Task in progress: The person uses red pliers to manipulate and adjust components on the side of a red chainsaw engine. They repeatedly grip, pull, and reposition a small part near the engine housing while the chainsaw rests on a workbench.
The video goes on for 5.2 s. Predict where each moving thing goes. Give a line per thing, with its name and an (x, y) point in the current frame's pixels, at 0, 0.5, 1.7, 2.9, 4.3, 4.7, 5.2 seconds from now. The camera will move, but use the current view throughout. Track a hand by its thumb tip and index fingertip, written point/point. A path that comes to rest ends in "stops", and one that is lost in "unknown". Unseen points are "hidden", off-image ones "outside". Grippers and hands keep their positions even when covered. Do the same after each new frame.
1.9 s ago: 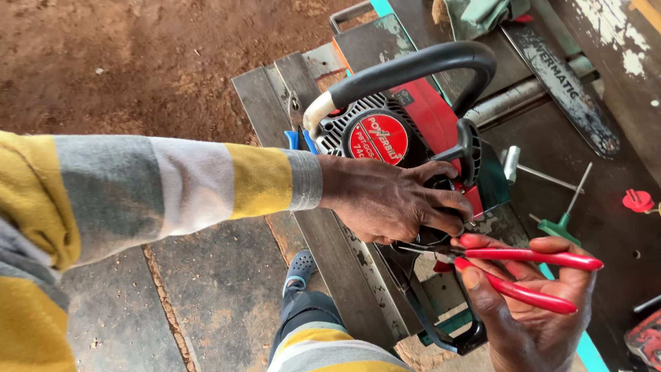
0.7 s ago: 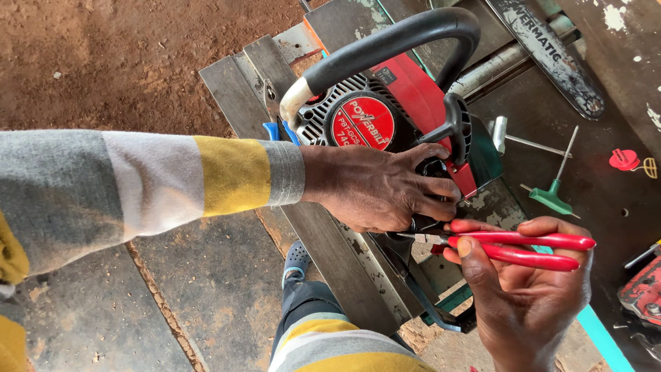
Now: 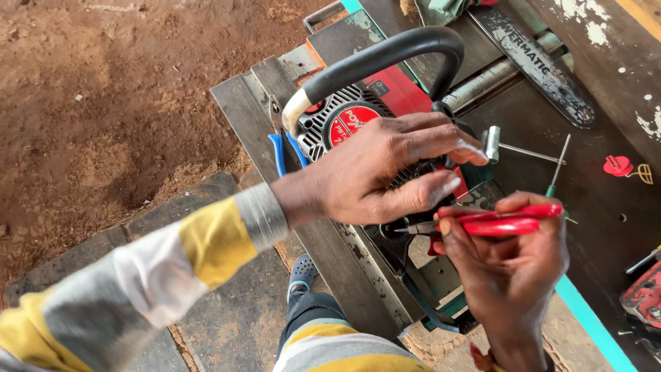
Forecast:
red-handled pliers: (480, 222) (436, 160) (420, 163) (432, 170) (461, 181) (441, 203) (427, 192)
left hand: (441, 186)/(462, 161) (483, 177)/(487, 114) (462, 128)/(480, 125) (484, 142)/(467, 158) (502, 185)/(496, 178) (488, 189)/(485, 181) (485, 199)/(472, 192)
right hand: (452, 228)/(502, 202) (394, 206)/(424, 181) (387, 193)/(418, 148) (412, 229)/(427, 211) (441, 223)/(450, 210) (441, 231)/(442, 214) (425, 220)/(432, 208)

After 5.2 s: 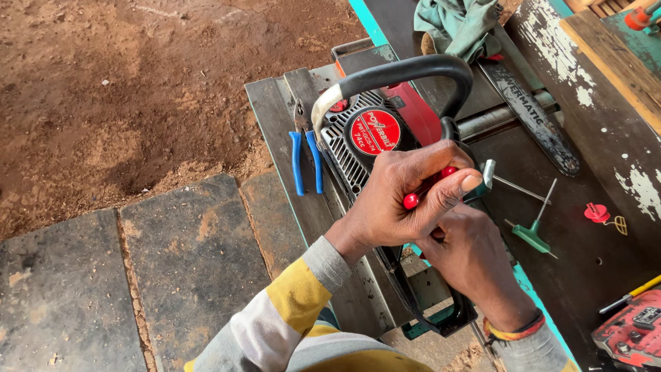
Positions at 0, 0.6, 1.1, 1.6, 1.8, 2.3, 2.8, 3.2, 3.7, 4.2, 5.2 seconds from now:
red-handled pliers: (423, 192) (424, 187) (418, 184) (428, 181) (421, 179) (435, 186) (463, 206) (464, 211) (433, 200) (473, 189) (574, 287)
left hand: (472, 182)/(462, 184) (467, 180)/(460, 179) (460, 173)/(455, 179) (468, 174)/(464, 179) (465, 165)/(464, 172) (485, 180)/(480, 183) (500, 214)/(497, 209) (508, 232)/(501, 222) (476, 212)/(473, 207) (521, 215)/(505, 161) (367, 269)/(389, 226)
right hand: (416, 228)/(424, 219) (425, 222)/(426, 198) (411, 218)/(427, 214) (414, 219)/(429, 214) (408, 222)/(421, 211) (422, 222)/(433, 213) (428, 214)/(439, 197) (430, 214)/(440, 194) (431, 216)/(442, 209) (409, 225)/(423, 189) (597, 270)/(563, 224)

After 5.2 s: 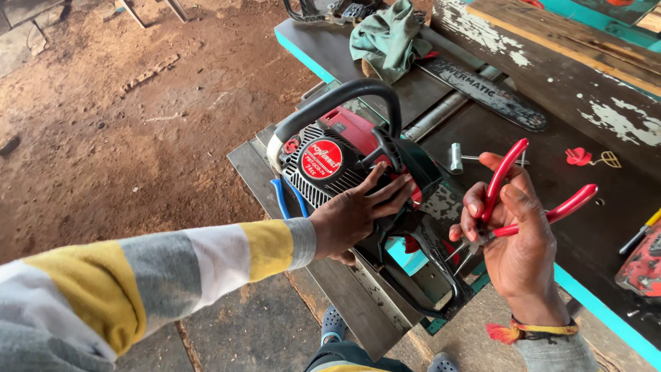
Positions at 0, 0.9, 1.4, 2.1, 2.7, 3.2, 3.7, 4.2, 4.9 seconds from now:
red-handled pliers: (508, 212) (516, 240) (511, 245) (515, 258) (519, 267) (504, 254) (505, 251) (498, 234) (455, 223)
left hand: (350, 264)/(359, 220) (345, 259)/(351, 219) (338, 262)/(364, 232) (342, 231)/(366, 224) (323, 251)/(327, 223) (325, 248)/(364, 232) (326, 245)/(334, 223) (344, 261)/(355, 221) (381, 208)/(377, 264)
right hand: (513, 189)/(483, 161) (536, 210)/(485, 183) (534, 218)/(482, 190) (557, 234)/(486, 196) (568, 245)/(489, 205) (554, 226)/(469, 195) (555, 223)/(469, 194) (536, 201)/(458, 187) (480, 187)/(414, 187)

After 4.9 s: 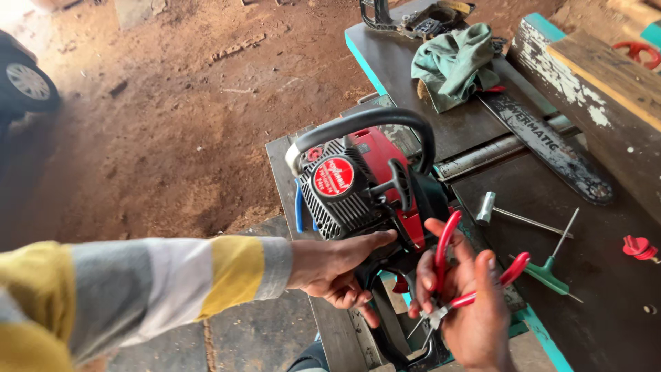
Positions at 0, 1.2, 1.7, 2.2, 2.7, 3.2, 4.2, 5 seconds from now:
red-handled pliers: (459, 282) (432, 202) (435, 204) (429, 204) (430, 206) (432, 205) (434, 194) (445, 204)
left hand: (390, 236)/(375, 291) (361, 217)/(337, 253) (373, 255)/(331, 253) (383, 241)/(327, 241) (375, 251)/(322, 250) (363, 272)/(337, 253) (377, 253)/(357, 250) (375, 271)/(357, 247)
right hand: (496, 253)/(426, 226) (472, 174)/(413, 154) (472, 174)/(415, 155) (466, 176)/(409, 158) (466, 177)/(408, 159) (466, 175)/(411, 158) (468, 160)/(413, 148) (468, 171)/(428, 157)

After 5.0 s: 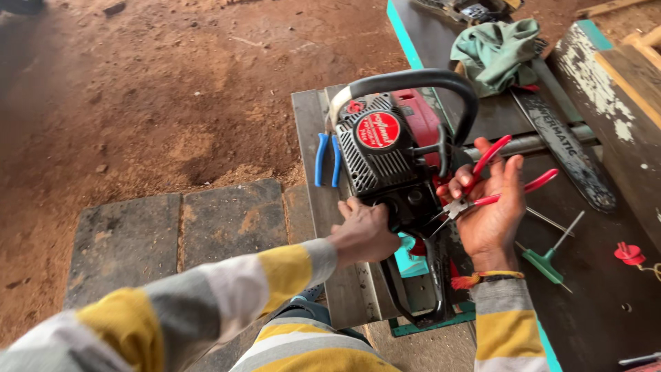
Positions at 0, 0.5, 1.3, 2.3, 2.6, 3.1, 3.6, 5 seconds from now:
red-handled pliers: (486, 189) (477, 191) (446, 158) (393, 149) (408, 153) (421, 164) (446, 158) (470, 193)
left hand: (399, 242)/(378, 218) (404, 230)/(384, 223) (394, 236)/(387, 217) (403, 226)/(390, 212) (402, 222)/(388, 217) (401, 222)/(388, 204) (371, 239)/(362, 203) (396, 203)/(400, 206)
right hand: (524, 161)/(477, 143) (509, 162)/(478, 145) (447, 148)/(426, 116) (383, 125)/(370, 136) (402, 120)/(390, 141) (420, 133)/(411, 160) (460, 129)/(438, 151) (501, 178)/(457, 181)

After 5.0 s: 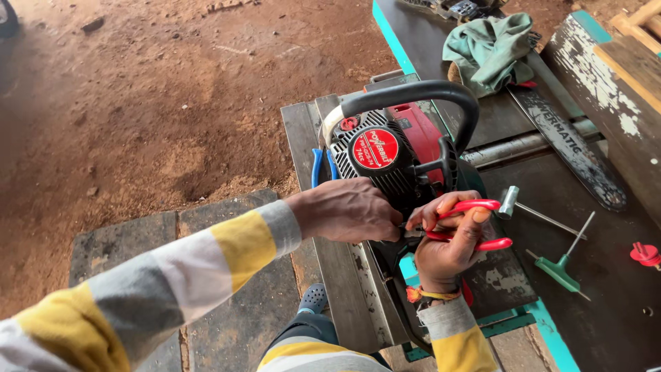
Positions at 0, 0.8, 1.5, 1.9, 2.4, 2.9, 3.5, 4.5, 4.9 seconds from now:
red-handled pliers: (459, 225) (452, 224) (449, 224) (439, 215) (439, 219) (435, 214) (454, 273) (422, 310) (412, 313)
left hand: (382, 232)/(387, 235) (382, 230)/(375, 218) (367, 240)/(376, 230) (371, 244)/(375, 234) (365, 246)/(373, 236) (358, 248)/(369, 239) (357, 245)/(366, 234) (368, 239)/(376, 226) (377, 233)/(379, 226)
right hand: (490, 213)/(445, 210) (487, 214)/(443, 207) (483, 215)/(443, 209) (462, 195)/(429, 197) (492, 213)/(441, 223) (420, 231)/(415, 192) (450, 265)/(529, 233) (388, 300)/(474, 334) (380, 287)/(449, 343)

